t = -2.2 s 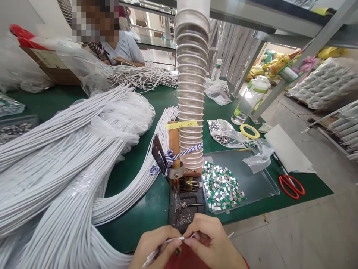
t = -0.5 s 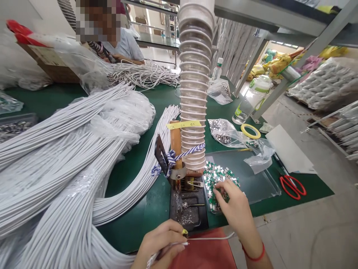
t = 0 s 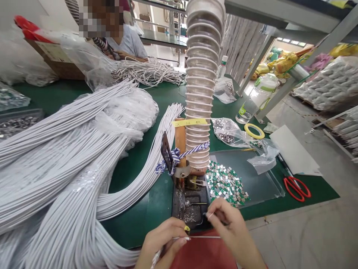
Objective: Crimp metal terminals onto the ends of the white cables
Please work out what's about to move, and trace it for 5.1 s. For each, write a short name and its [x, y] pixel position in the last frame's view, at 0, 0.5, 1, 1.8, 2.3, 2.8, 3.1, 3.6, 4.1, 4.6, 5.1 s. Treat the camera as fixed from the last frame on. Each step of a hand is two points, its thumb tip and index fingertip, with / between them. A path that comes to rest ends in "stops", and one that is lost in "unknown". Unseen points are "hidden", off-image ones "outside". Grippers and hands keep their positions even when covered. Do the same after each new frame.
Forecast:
bunch of white cables: [167, 247] [163, 242] [163, 240] [163, 239] [163, 233] [162, 233] [162, 235] [162, 241] [163, 238] [160, 233] [156, 238]
solder wire: [207, 237] [207, 236] [207, 236] [206, 235] [205, 230] [202, 226] [202, 226] [204, 229] [205, 225] [202, 226] [202, 228]
small green connector board: [208, 215] [187, 227] [186, 226] [186, 226] [185, 222] [184, 222] [185, 224] [184, 222] [185, 221] [183, 218] [181, 220]
left hand: [185, 237]/[188, 243] [180, 230]/[182, 240] [179, 226]/[180, 239] [178, 229]/[180, 240] [178, 223]/[179, 234] [178, 222]/[180, 231] [177, 224]/[179, 235] [179, 227]/[183, 235] [180, 225]/[179, 243] [179, 217]/[180, 233] [178, 223]/[178, 237]
right hand: [210, 211]/[209, 217] [191, 231]/[189, 233] [189, 231]/[188, 230] [191, 233]/[190, 229] [190, 221]/[192, 227] [189, 219]/[190, 225] [193, 218]/[194, 226] [187, 221]/[186, 227] [197, 217]/[199, 223] [189, 216]/[188, 223] [189, 221]/[189, 227]

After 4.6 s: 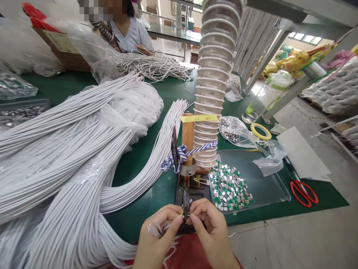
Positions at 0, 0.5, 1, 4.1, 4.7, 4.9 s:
bunch of white cables: [162, 229] [159, 234] [161, 241] [168, 249] [167, 240] [170, 244]
solder wire: [206, 226] [205, 228] [208, 235] [205, 244] [203, 240] [205, 234]
left hand: [182, 215]/[183, 231] [180, 221]/[181, 235] [182, 226]/[181, 242] [188, 244]/[185, 259] [188, 235]/[191, 245] [190, 238]/[193, 246]
right hand: [193, 215]/[191, 222] [192, 219]/[192, 226] [194, 226]/[194, 232] [190, 252]/[188, 255] [194, 242]/[189, 254] [206, 231]/[198, 238]

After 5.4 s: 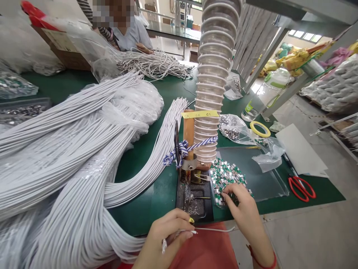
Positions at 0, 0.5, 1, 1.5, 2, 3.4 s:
bunch of white cables: [172, 238] [168, 234] [167, 234] [169, 222] [167, 224] [168, 229]
solder wire: [214, 229] [210, 229] [206, 230] [205, 221] stops
small green connector board: [223, 194] [193, 221] [190, 222] [190, 214] stops
left hand: [192, 230]/[195, 238] [186, 223]/[190, 235] [183, 221]/[186, 236] [182, 212]/[184, 228] [181, 213]/[182, 225] [183, 215]/[183, 234]
right hand: [226, 192]/[225, 199] [196, 225]/[193, 224] [194, 229]/[191, 224] [195, 212]/[196, 218] [192, 209]/[194, 216] [197, 211]/[200, 218]

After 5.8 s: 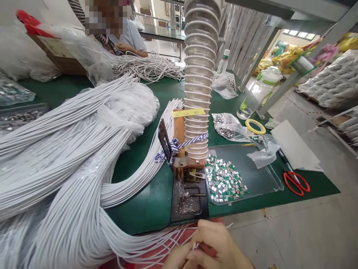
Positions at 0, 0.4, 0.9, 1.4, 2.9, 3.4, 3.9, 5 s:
bunch of white cables: [191, 250] [183, 248] [170, 226] [168, 226] [165, 229] stops
solder wire: [227, 227] [203, 232] [198, 221] [199, 225] [193, 226] [206, 226] [209, 227] [200, 225]
right hand: [186, 254]/[190, 258] [189, 238]/[195, 246] [185, 222]/[184, 228] [188, 225]/[186, 236] [189, 215]/[191, 220] [193, 258]/outside unknown

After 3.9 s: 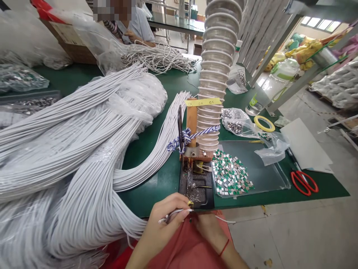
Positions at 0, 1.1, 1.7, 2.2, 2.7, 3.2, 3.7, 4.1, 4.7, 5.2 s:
bunch of white cables: [171, 214] [171, 215] [171, 212] [170, 212] [172, 212] [171, 208] [170, 207] [171, 207] [172, 208] [171, 210]
solder wire: [215, 216] [206, 213] [206, 211] [206, 213] [209, 201] [205, 204] [205, 203] [206, 203] [206, 204] [204, 199]
small green connector board: hidden [200, 204] [190, 205] [190, 205] [192, 205] [191, 200] stops
left hand: [187, 208]/[191, 217] [189, 210]/[190, 221] [187, 205]/[187, 216] [186, 203]/[187, 215] [184, 203]/[185, 214] [184, 199]/[185, 211] [184, 198]/[185, 210] [183, 199]/[184, 210] [185, 200]/[189, 209] [185, 199]/[183, 215]

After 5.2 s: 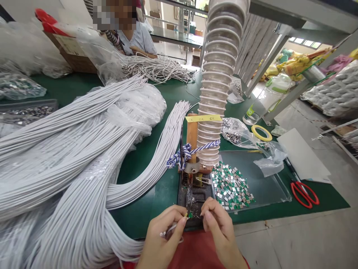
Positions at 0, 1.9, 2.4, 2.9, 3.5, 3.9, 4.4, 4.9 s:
bunch of white cables: [169, 230] [192, 261] [183, 255] [174, 249] [174, 237] stops
solder wire: [205, 216] [206, 247] [242, 248] [214, 244] [208, 238] [217, 244] stops
right hand: [206, 212]/[202, 223] [200, 256]/[199, 260] outside [192, 247]/[192, 253] [197, 240]/[198, 253] [228, 188]/[229, 193] [228, 192]/[228, 195] [229, 196]/[229, 200]

